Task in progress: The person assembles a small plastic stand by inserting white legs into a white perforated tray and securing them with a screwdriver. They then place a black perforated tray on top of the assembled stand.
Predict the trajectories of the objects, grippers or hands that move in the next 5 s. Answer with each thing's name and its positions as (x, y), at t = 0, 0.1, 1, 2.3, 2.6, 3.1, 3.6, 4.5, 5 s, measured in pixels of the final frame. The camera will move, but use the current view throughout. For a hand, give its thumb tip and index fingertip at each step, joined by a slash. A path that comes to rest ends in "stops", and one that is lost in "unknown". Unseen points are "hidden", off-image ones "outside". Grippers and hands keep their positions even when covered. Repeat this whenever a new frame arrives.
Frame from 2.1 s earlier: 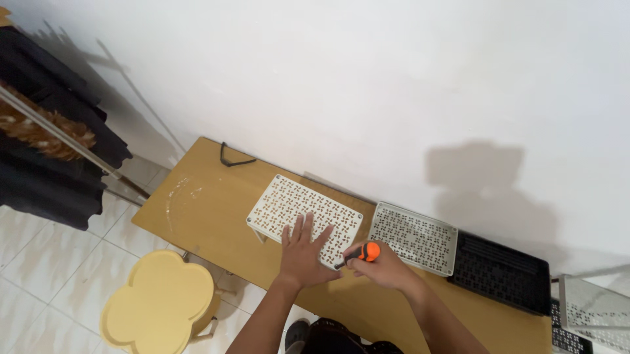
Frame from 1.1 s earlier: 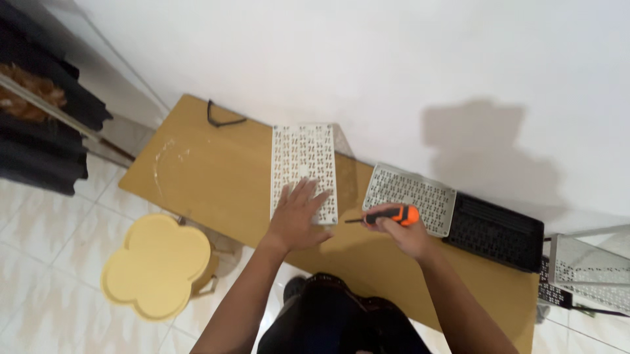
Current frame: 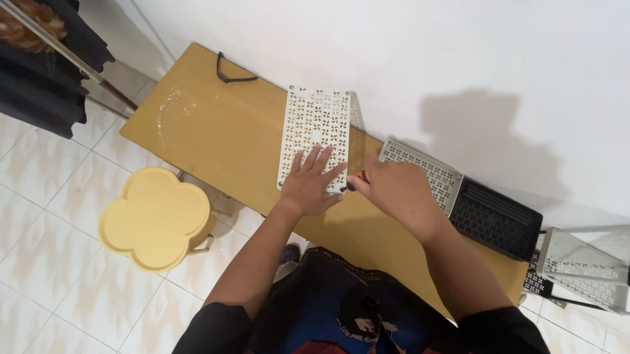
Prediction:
white perforated tray with legs: (315, 140) (314, 140) (313, 140) (313, 141) (313, 141) (313, 141) (313, 141) (312, 141) (303, 145)
orange and black screwdriver: (356, 181) (357, 179) (348, 175) (344, 172) (345, 172) (353, 174) (352, 175) (405, 186) (408, 185)
left hand: (342, 198)/(344, 162) (342, 197)/(344, 161) (340, 198)/(342, 161) (340, 200)/(341, 162) (339, 199)/(341, 162) (339, 200)/(342, 163) (338, 199)/(342, 161) (346, 195)/(336, 161) (309, 195)/(312, 167)
right hand: (353, 181)/(373, 172) (352, 182)/(368, 171) (341, 178)/(355, 166) (340, 178)/(350, 161) (343, 179)/(350, 160) (348, 175)/(368, 168) (351, 184)/(366, 167) (380, 178)/(377, 179) (390, 180)/(385, 186)

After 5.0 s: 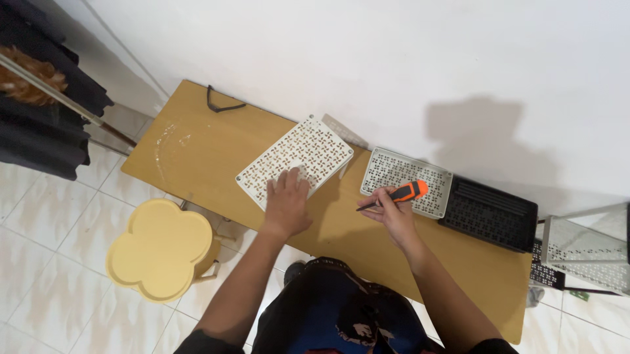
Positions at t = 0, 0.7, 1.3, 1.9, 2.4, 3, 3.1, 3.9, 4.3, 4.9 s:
white perforated tray with legs: (294, 165) (275, 164) (296, 171) stops
orange and black screwdriver: (400, 194) (408, 187) (385, 195) (357, 197) (346, 205) (347, 210) (344, 211) (344, 204) (341, 202) (346, 208)
left hand: (304, 213)/(305, 185) (268, 190)/(281, 184) (322, 223)/(323, 190) (348, 217)/(347, 185) (347, 220)/(344, 187) (345, 218)/(344, 187) stops
right hand: (381, 190)/(377, 197) (391, 189)/(388, 187) (367, 201)/(365, 195) (344, 212)/(351, 186) (351, 213)/(342, 194) (340, 219)/(344, 199) (339, 219)/(349, 202) (339, 211)/(353, 196) (336, 206)/(341, 184) (329, 217)/(333, 211)

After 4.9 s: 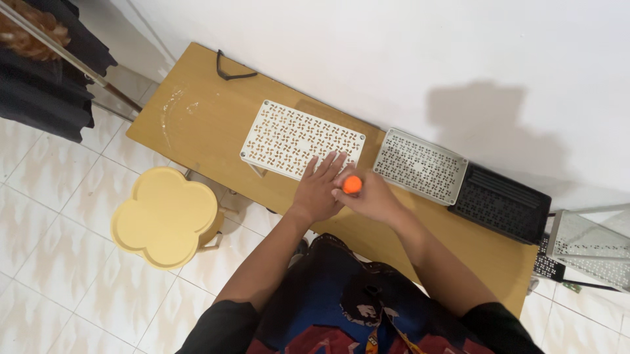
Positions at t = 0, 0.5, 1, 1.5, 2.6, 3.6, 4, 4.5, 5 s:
white perforated tray with legs: (303, 147) (303, 145) (323, 129) (322, 132) stops
orange and black screwdriver: (351, 185) (403, 188) (423, 188) (384, 171) (360, 176) (361, 167) (357, 171) (356, 170) (350, 174)
left hand: (345, 197)/(351, 165) (345, 192)/(352, 165) (319, 187)/(328, 172) (352, 191)/(353, 161) (353, 197)/(355, 165) (352, 199)/(352, 169) (352, 198)/(347, 176) stops
right hand: (334, 193)/(339, 187) (389, 183)/(379, 185) (399, 190)/(398, 183) (361, 178)/(365, 170) (352, 181)/(366, 170) (356, 171)/(378, 163) (347, 179)/(361, 163) (349, 176)/(362, 163) (341, 175)/(349, 160)

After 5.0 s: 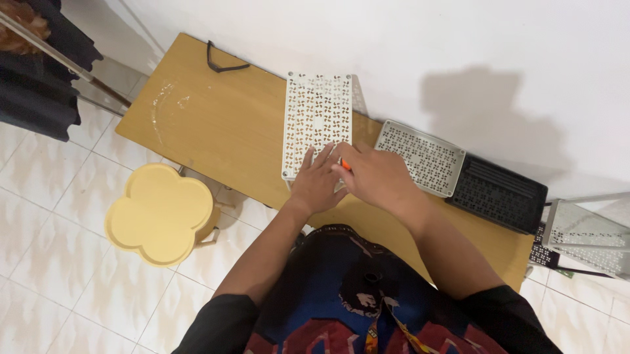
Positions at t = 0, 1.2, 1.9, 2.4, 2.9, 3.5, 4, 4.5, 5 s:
white perforated tray with legs: (318, 127) (319, 125) (317, 123) (283, 152) (315, 214) (332, 201) (333, 190) stops
orange and black screwdriver: (345, 165) (408, 164) (411, 217) (410, 213) (417, 216) stops
left hand: (348, 191)/(343, 163) (346, 190)/(351, 154) (327, 171)/(346, 152) (247, 163)/(237, 137) (277, 208)/(276, 191) (267, 190)/(291, 186) (255, 202)/(278, 194) (303, 213)/(305, 213) (337, 198)/(337, 200)
right hand: (336, 166)/(344, 151) (387, 175)/(388, 176) (406, 227)/(416, 217) (402, 226)/(414, 213) (365, 230)/(362, 222) (371, 216)/(371, 223) (380, 230)/(377, 216) (438, 215)/(440, 206) (481, 212)/(476, 204)

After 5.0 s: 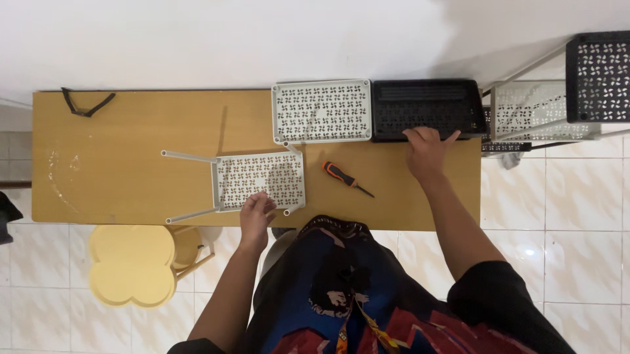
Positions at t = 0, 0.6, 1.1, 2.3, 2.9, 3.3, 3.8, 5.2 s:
white perforated tray with legs: (259, 182) (258, 181) (259, 178) (239, 202) (248, 203) stops
black perforated tray: (427, 110) (437, 127) (438, 112) (255, 188) (233, 188) (242, 178) (234, 164) (247, 167)
left hand: (264, 196)/(265, 197) (267, 196)/(268, 196) (262, 200)/(264, 201) (208, 244)/(218, 214) (202, 254)/(195, 220) (186, 237)/(182, 215) (165, 204)/(176, 194) (182, 207)/(190, 196)
right hand: (413, 142)/(405, 136) (425, 126)/(411, 124) (429, 92)/(414, 93) (238, 267)/(246, 248) (292, 190)/(299, 173) (319, 186)/(314, 190) (301, 187)/(301, 193) (313, 188)/(315, 190)

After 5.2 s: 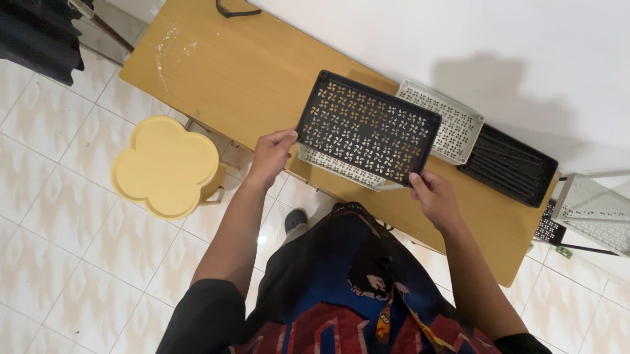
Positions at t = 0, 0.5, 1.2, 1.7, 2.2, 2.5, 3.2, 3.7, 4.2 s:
white perforated tray with legs: (348, 158) (348, 158) (348, 158) (354, 156) (331, 142) (317, 135) (314, 120) (333, 120) (334, 113)
black perforated tray: (367, 129) (369, 132) (370, 128) (368, 131) (338, 113) (321, 101) (317, 97) (332, 97) (335, 97)
left hand: (294, 133)/(299, 129) (294, 143)/(300, 132) (301, 135)/(307, 147) (302, 140)/(304, 149) (266, 117)/(275, 130) (259, 107)/(248, 101) (333, 160)/(342, 163) (316, 160)/(325, 166) (321, 158)/(331, 163)
right hand: (413, 175)/(407, 179) (419, 177)/(410, 177) (422, 173)/(411, 171) (422, 172)/(410, 170) (392, 158)/(377, 160) (359, 155)/(348, 155) (349, 156)/(348, 154) (357, 158)/(351, 160) (340, 159)/(336, 156)

